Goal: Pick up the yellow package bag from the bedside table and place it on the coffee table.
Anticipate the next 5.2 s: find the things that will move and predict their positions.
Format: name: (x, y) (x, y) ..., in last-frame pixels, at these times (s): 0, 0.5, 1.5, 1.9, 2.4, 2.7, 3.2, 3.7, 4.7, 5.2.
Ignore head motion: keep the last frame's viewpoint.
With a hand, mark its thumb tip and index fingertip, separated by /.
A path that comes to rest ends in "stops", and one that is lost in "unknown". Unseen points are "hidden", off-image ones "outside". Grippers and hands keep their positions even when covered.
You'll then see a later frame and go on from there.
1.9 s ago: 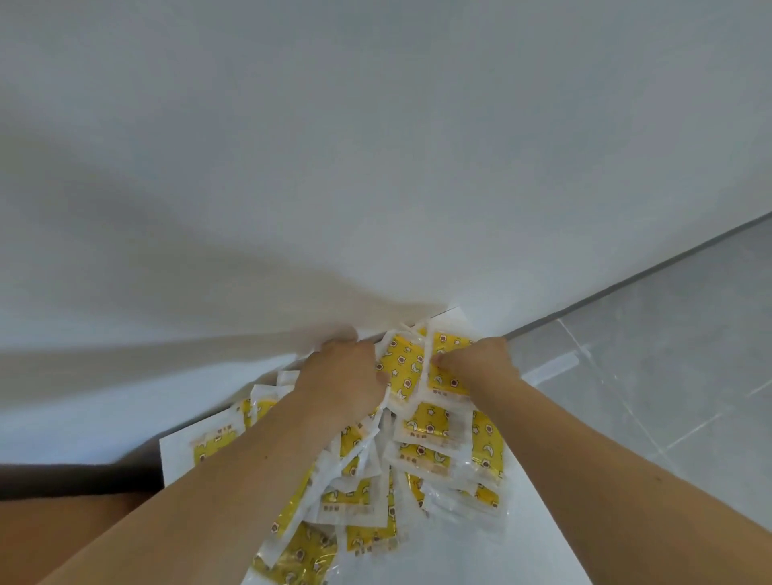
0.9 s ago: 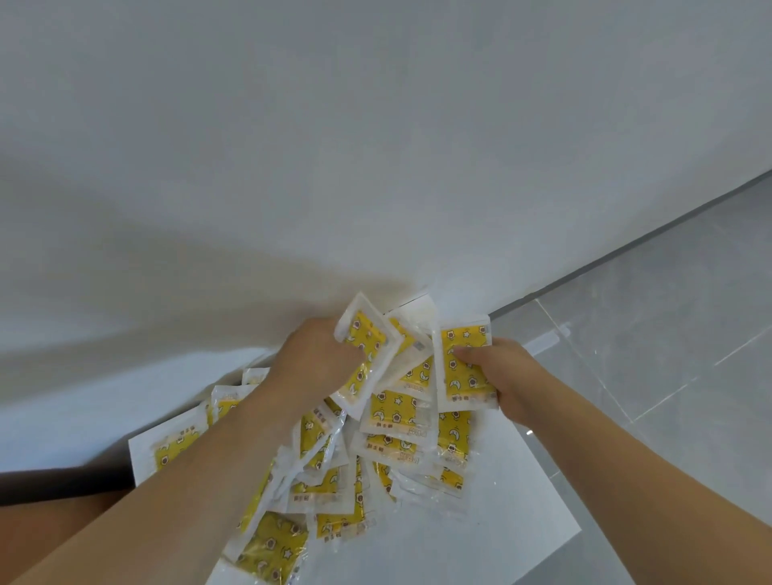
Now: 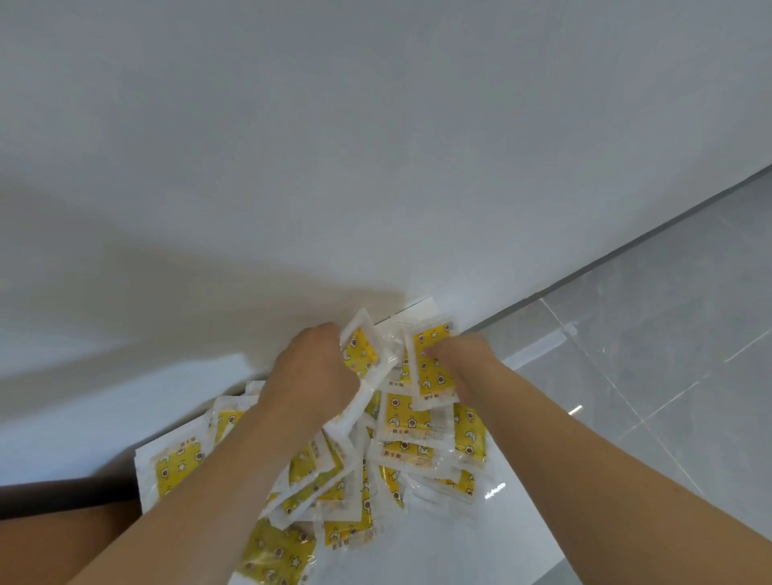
yellow packet with white border: (361, 351) (341, 357) hidden hidden hidden hidden hidden hidden hidden hidden
yellow packet with white border: (376, 368) (356, 376) hidden hidden hidden hidden hidden hidden hidden hidden
yellow packet with white border: (434, 361) (417, 349) hidden hidden hidden hidden hidden hidden hidden hidden
left hand: (334, 363)/(337, 359) (325, 372)/(324, 376) unknown
right hand: (426, 351)/(431, 351) (409, 334)/(422, 332) unknown

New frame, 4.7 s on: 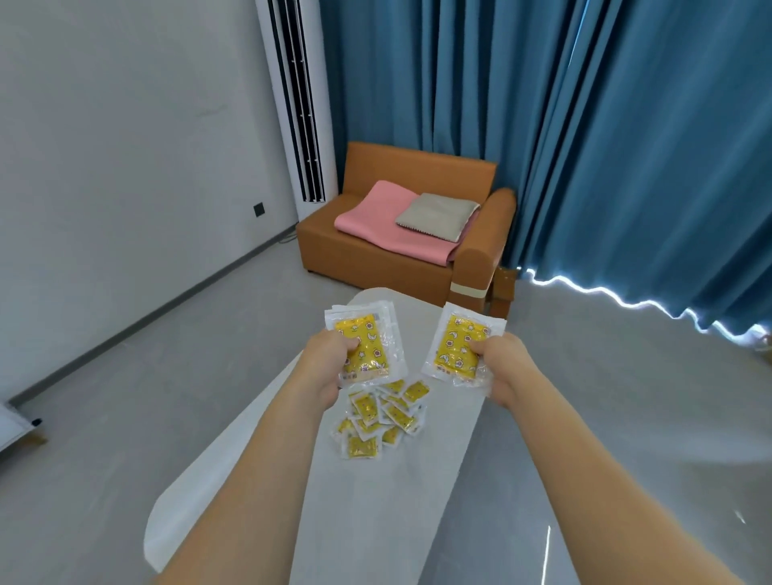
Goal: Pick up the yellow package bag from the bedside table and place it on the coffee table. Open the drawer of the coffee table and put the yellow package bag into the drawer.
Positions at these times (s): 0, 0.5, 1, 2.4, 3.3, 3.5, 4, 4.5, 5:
yellow packet with white border: (363, 344) (452, 302) (460, 327) (454, 361) stops
yellow packet with white border: (369, 340) (458, 299) (465, 324) (456, 361) stops
yellow packet with white border: (462, 346) (519, 306) (504, 324) (476, 355) (477, 362) stops
yellow packet with white border: (460, 350) (519, 309) (504, 326) (476, 356) (478, 365) stops
wide white drawer with handle: hidden hidden hidden (484, 415) (428, 480) (427, 483) (434, 500) (444, 492) (448, 495)
left hand: (357, 346)/(361, 342) (462, 290)/(468, 287) (469, 314)/(467, 318) (468, 367)/(455, 358) (462, 503)/(460, 475) (463, 495)/(456, 468) (482, 493)/(477, 487) (496, 495)/(489, 499) (517, 508)/(509, 511)
right hand: (469, 348)/(473, 337) (529, 304)/(526, 298) (512, 321)/(505, 314) (486, 360)/(485, 348) (467, 441)/(467, 429) (470, 437)/(470, 430) (478, 446)/(475, 449) (492, 461)/(501, 463) (510, 476)/(514, 475)

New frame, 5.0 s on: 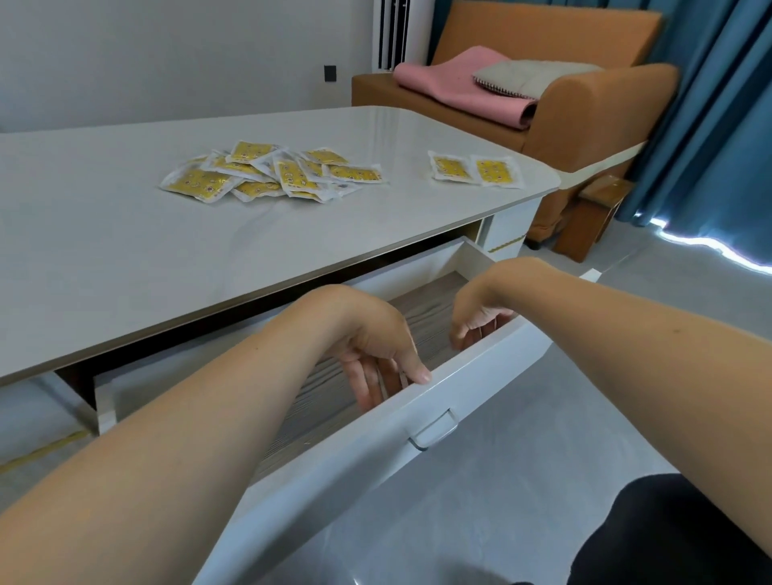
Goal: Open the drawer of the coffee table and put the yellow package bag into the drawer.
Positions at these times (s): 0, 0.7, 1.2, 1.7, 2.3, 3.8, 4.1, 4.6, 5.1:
yellow packet with white border: (451, 168) (451, 168) (458, 168) (461, 178) (465, 213) (470, 311) (454, 342) (450, 346) (455, 350)
yellow packet with white border: (452, 170) (452, 170) (460, 169) (464, 178) (473, 215) (495, 318) stops
yellow packet with white border: (495, 171) (495, 171) (481, 169) (490, 169) (529, 196) (521, 241) (504, 258) (501, 265) (494, 277)
yellow packet with white border: (495, 174) (495, 174) (479, 171) (487, 171) (518, 200) (513, 246) (492, 264) (487, 274) (469, 292)
left hand: (423, 381)/(409, 394) (455, 169)/(433, 121) (463, 149)/(440, 143) (462, 164)/(446, 166) (471, 202)/(456, 195) (456, 286)/(457, 283) (439, 310)/(442, 312) (440, 320)/(435, 318) (430, 277)/(437, 271)
right hand: (455, 345)/(468, 352) (501, 155)/(510, 130) (482, 160)/(489, 163) (488, 155)/(503, 159) (539, 179)/(534, 187) (520, 219)/(527, 220) (495, 237)/(502, 237) (484, 249)/(498, 238) (474, 266)/(477, 256)

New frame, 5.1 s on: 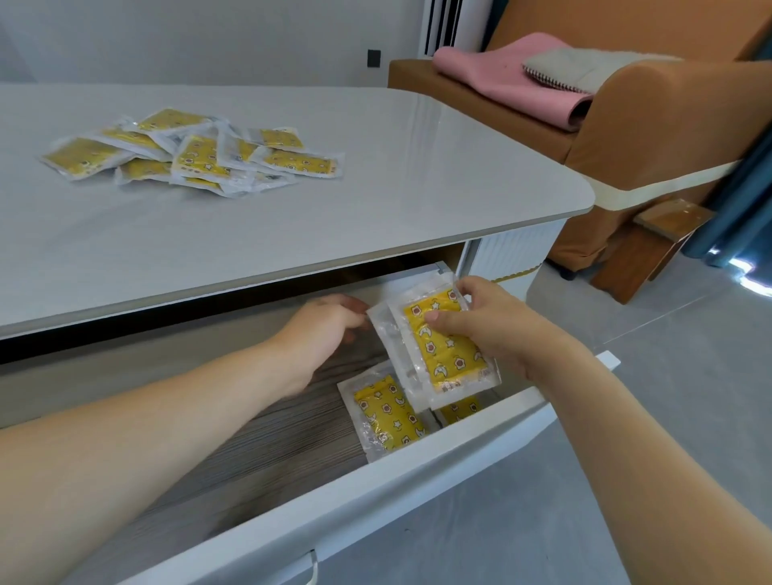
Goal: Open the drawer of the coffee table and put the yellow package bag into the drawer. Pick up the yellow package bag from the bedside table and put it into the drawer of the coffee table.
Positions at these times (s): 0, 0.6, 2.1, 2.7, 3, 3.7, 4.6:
yellow packet with white border: (444, 338) (392, 362) (268, 393) (126, 480) (135, 514) hidden hidden
yellow packet with white border: (413, 350) (340, 390) (325, 443) stops
left hand: (363, 318)/(374, 312) (289, 366)/(302, 363) (270, 357)/(275, 348) (176, 415)/(179, 411) (184, 450)/(180, 446) (161, 179)/(153, 207) unknown
right hand: (422, 315)/(435, 298) (405, 324)/(402, 322) (346, 335)/(346, 333) (237, 396)/(245, 398) (241, 430)/(255, 432) (252, 270)/(283, 275) unknown

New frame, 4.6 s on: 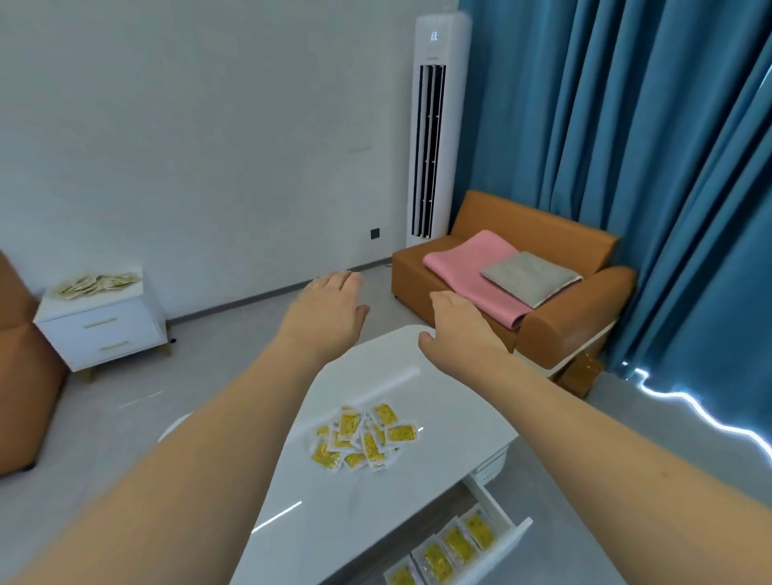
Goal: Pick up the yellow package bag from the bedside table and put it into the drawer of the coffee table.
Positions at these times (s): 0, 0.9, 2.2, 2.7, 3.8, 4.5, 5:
left hand: (364, 301)/(355, 271) outside outside outside (81, 274)/(77, 276) (86, 277)/(75, 281) (80, 275)/(80, 275)
right hand: (425, 327)/(432, 294) (60, 289)/(95, 269) outside (30, 191)/(50, 188) (118, 274)/(129, 276) (123, 275)/(130, 275) (125, 271)/(127, 271)

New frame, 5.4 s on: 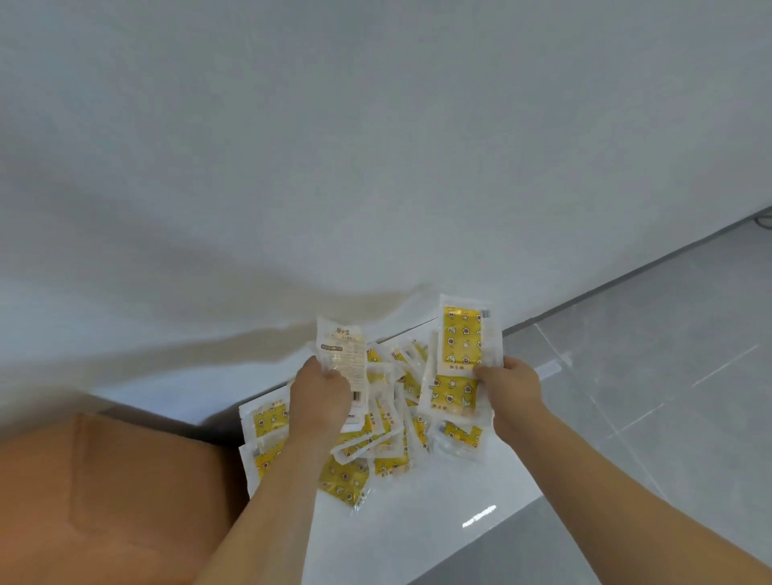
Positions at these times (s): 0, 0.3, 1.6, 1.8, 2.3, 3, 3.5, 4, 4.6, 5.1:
bunch of packets with pale printed backs: (343, 368) (418, 363) hidden hidden hidden hidden hidden hidden hidden hidden
pair of overlapping yellow packets: (460, 359) (677, 363) hidden hidden hidden hidden hidden hidden hidden hidden
left hand: (330, 373)/(339, 361) (411, 385)/(407, 337) unknown
right hand: (476, 372)/(474, 356) (702, 421)/(682, 377) unknown

